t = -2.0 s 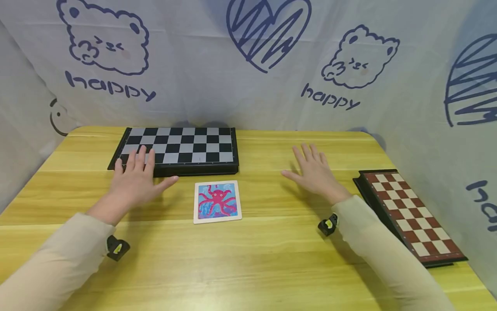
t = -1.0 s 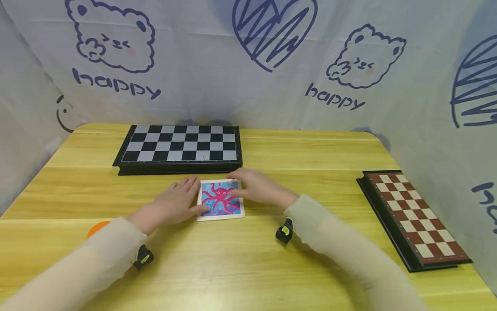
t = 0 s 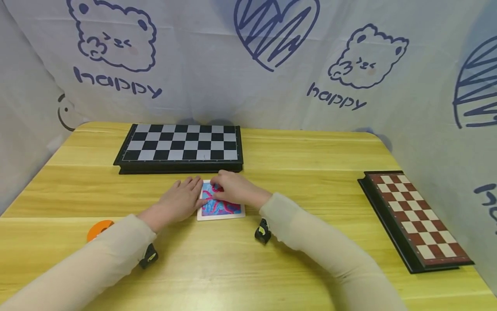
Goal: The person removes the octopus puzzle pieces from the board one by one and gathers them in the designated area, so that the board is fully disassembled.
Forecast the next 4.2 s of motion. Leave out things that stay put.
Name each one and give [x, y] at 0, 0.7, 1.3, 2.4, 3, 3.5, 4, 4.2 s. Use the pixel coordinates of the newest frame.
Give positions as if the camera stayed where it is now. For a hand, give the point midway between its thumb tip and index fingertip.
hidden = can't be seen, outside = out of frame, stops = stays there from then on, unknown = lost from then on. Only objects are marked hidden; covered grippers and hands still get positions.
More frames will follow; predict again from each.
blue corner puzzle piece with pink tentacle: [207, 187] [208, 186] [210, 186] [264, 178] stops
right hand: [212, 189] [212, 185] [213, 183] [263, 173] [263, 173] [236, 179] [217, 187] [214, 189]

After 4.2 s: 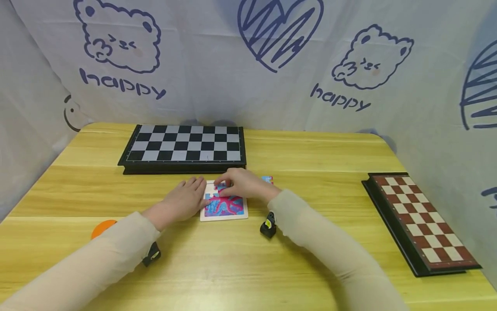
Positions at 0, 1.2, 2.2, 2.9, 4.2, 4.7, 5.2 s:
blue edge puzzle piece with octopus head top: [221, 187] [224, 185] [286, 178] [293, 180] stops
right hand: [217, 190] [223, 182] [281, 171] [287, 175] [237, 188] [231, 192] [231, 191]

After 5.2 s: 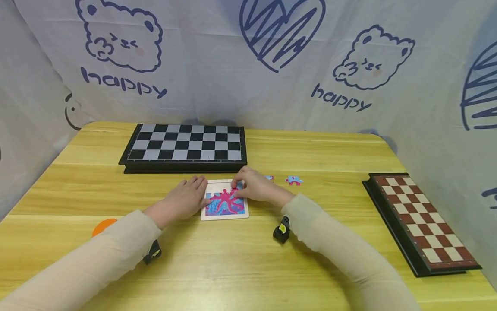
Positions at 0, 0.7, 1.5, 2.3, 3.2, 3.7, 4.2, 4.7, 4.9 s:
blue corner puzzle piece with pink curl: [239, 186] [238, 185] [292, 169] [319, 180] stops
right hand: [232, 191] [235, 180] [289, 164] [314, 175] [308, 170] [263, 167] [224, 190] [214, 197] [214, 198]

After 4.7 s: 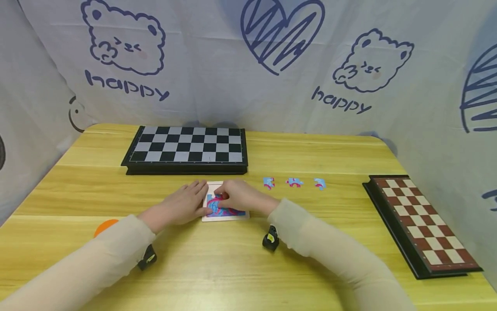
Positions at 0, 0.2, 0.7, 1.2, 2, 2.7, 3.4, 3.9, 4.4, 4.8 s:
blue edge puzzle piece with pink arc: [213, 200] [213, 200] [214, 198] [215, 198] [253, 193] [274, 202] stops
right hand: [215, 198] [215, 200] [216, 198] [218, 192] [254, 187] [272, 195] [271, 195] [264, 188] [235, 192] [225, 196]

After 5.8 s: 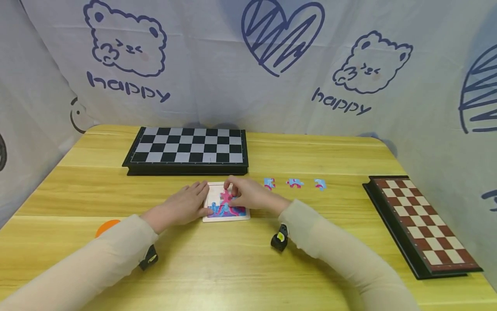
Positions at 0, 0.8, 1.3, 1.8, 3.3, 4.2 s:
pink octopus body puzzle piece: [227, 197] [232, 198] [272, 198] [300, 202] stops
right hand: [226, 195] [234, 188] [270, 189] [296, 195] [261, 187] [238, 198]

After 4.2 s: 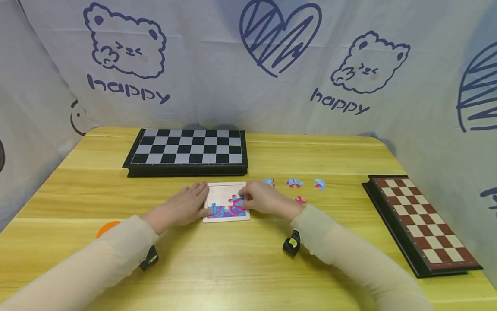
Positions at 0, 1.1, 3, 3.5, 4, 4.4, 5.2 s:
blue edge puzzle piece with pink stripes: [238, 200] [238, 199] [320, 200] [325, 201] stops
right hand: [238, 199] [238, 198] [316, 195] [321, 196] [316, 191] [290, 186] [228, 201]

